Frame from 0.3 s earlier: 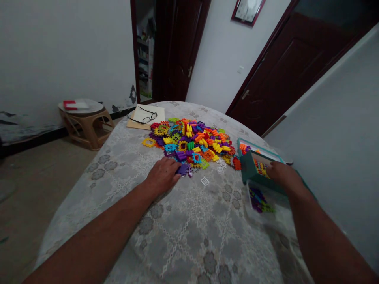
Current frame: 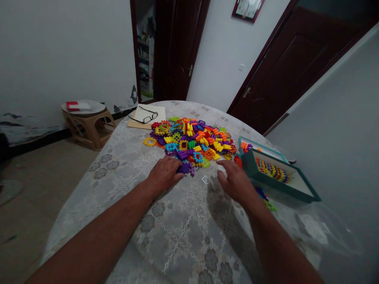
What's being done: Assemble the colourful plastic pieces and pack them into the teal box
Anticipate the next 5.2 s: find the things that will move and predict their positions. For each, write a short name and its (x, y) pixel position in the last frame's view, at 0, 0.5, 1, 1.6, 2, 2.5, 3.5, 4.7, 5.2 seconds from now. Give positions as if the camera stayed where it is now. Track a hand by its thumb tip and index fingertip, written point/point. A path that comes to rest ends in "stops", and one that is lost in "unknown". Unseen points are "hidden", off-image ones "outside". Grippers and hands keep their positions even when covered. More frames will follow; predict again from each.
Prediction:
small purple plastic piece: (192, 170) (187, 171) (185, 180) (189, 175) (188, 173) (187, 174) (224, 176) hidden hidden
small yellow plastic piece: hidden hidden (189, 167) (192, 165) (191, 164) (199, 168) (218, 177) hidden hidden
left hand: (182, 175)/(181, 170) (179, 167)/(181, 162) (175, 163)/(179, 158) (181, 163)/(183, 165) (187, 172)/(191, 170) (185, 169)/(189, 168) (189, 171)/(188, 168) (178, 175)/(183, 162) (178, 169)/(179, 167)
right hand: (219, 172)/(215, 162) (191, 177)/(191, 168) (192, 185)/(190, 170) (194, 178)/(196, 163) (193, 177)/(194, 165) (201, 172)/(196, 168) (228, 181)/(222, 175) (200, 165)/(200, 157) (198, 164)/(199, 156)

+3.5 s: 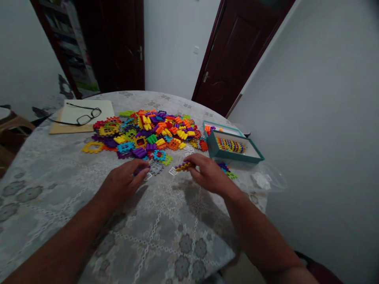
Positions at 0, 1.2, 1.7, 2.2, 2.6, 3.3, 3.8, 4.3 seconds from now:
purple gear piece: (141, 168) (135, 173) (129, 172) (132, 176) (133, 175) (137, 177) (139, 179) (143, 178)
light blue gear piece: (159, 156) (158, 158) (158, 158) (141, 168) (141, 169) (144, 171) (146, 174) (149, 173)
lime green gear piece: (167, 160) (166, 160) hidden hidden hidden hidden (167, 164) (160, 166)
left hand: (148, 171)/(148, 168) (140, 179)/(144, 163) (136, 172)/(137, 169) (136, 176)/(144, 165) (134, 176)/(140, 173) (141, 180)/(145, 167) (139, 182)/(145, 174) (144, 181)/(149, 174)
right hand: (191, 169)/(184, 165) (165, 160)/(163, 152) (162, 160)/(162, 151) (152, 170)/(146, 168) (152, 178)/(151, 168) (154, 170)/(147, 169) (164, 165)/(166, 161) (161, 160)/(160, 160)

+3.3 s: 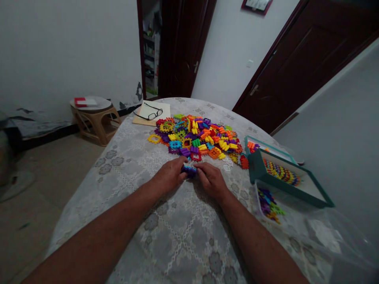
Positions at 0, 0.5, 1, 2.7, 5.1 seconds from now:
lime green gear piece: hidden (207, 168) (203, 168) (191, 164) hidden
left hand: (184, 175)/(189, 165) (182, 176)/(188, 171) (186, 177)/(191, 173) (188, 171)/(194, 163) (185, 182)/(188, 171)
right hand: (198, 171)/(192, 167) (203, 168)/(206, 165) (204, 163)/(202, 163) (189, 172)/(188, 163) (280, 176)/(279, 178)

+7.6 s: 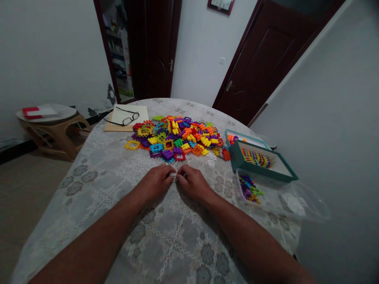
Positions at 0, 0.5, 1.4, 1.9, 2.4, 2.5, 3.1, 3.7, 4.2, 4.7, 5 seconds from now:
stack of white square frames: (173, 176) (174, 174) (174, 175) (181, 189) (179, 181) (180, 185) (184, 187) (183, 184) stops
yellow ridged block: hidden hidden (179, 174) (179, 174) (172, 165) stops
left hand: (172, 177)/(176, 174) (171, 177)/(176, 176) (173, 178)/(176, 177) (180, 190)/(183, 193) (178, 183)/(179, 185) (179, 185)/(180, 187) (180, 188)/(181, 189) (181, 187)/(186, 179) (183, 187)/(185, 185) (183, 186)/(187, 179) (182, 186)/(184, 185)
right hand: (182, 174)/(179, 174) (208, 158)/(207, 150) (205, 168)/(200, 156) (205, 166)/(201, 163) (201, 179)/(201, 176) (201, 181)/(202, 178) (202, 186)/(204, 185) (191, 186)/(185, 182) (198, 179)/(193, 176) (196, 182)/(194, 183) (193, 185)/(186, 183)

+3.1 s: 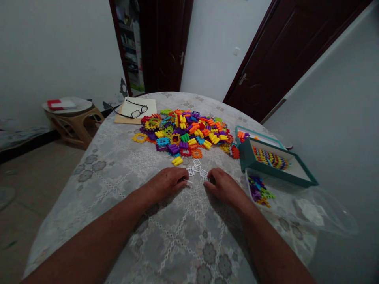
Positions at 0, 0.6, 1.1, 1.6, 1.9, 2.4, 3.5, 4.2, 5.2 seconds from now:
left hand: (185, 183)/(186, 184) (186, 182)/(191, 174) (187, 183)/(190, 180) (187, 181)/(192, 175) (187, 182)/(189, 180) (186, 182)/(189, 180) (187, 182)/(193, 173) (186, 181)/(189, 179) (188, 180)/(189, 169)
right hand: (207, 183)/(210, 182) (196, 182)/(190, 178) (204, 176)/(199, 172) (201, 179)/(199, 179) (198, 182)/(191, 178) (200, 172)/(200, 171) (200, 178)/(200, 177) (204, 178)/(204, 174) (197, 179)/(190, 173)

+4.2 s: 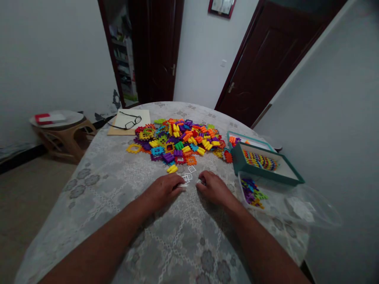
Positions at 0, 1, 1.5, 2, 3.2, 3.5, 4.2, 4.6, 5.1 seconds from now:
white square frame: (192, 169) (192, 169) (192, 169) (192, 169) (192, 169) (193, 170) (194, 173) (195, 178) (194, 173)
left hand: (182, 189)/(185, 186) (183, 188)/(184, 177) (180, 188)/(184, 177) (180, 187)/(184, 175) (177, 185)/(181, 180) (177, 189)/(182, 182) (181, 194)/(185, 184) stops
right hand: (199, 185)/(200, 181) (193, 186)/(186, 181) (183, 192)/(176, 183) unknown

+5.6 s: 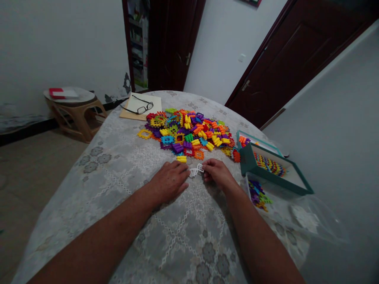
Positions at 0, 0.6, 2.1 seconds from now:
left hand: (187, 185)/(191, 176) (186, 183)/(189, 176) (180, 171)/(181, 169)
right hand: (201, 167)/(202, 167) (194, 173)/(192, 170) (265, 164)/(259, 157)

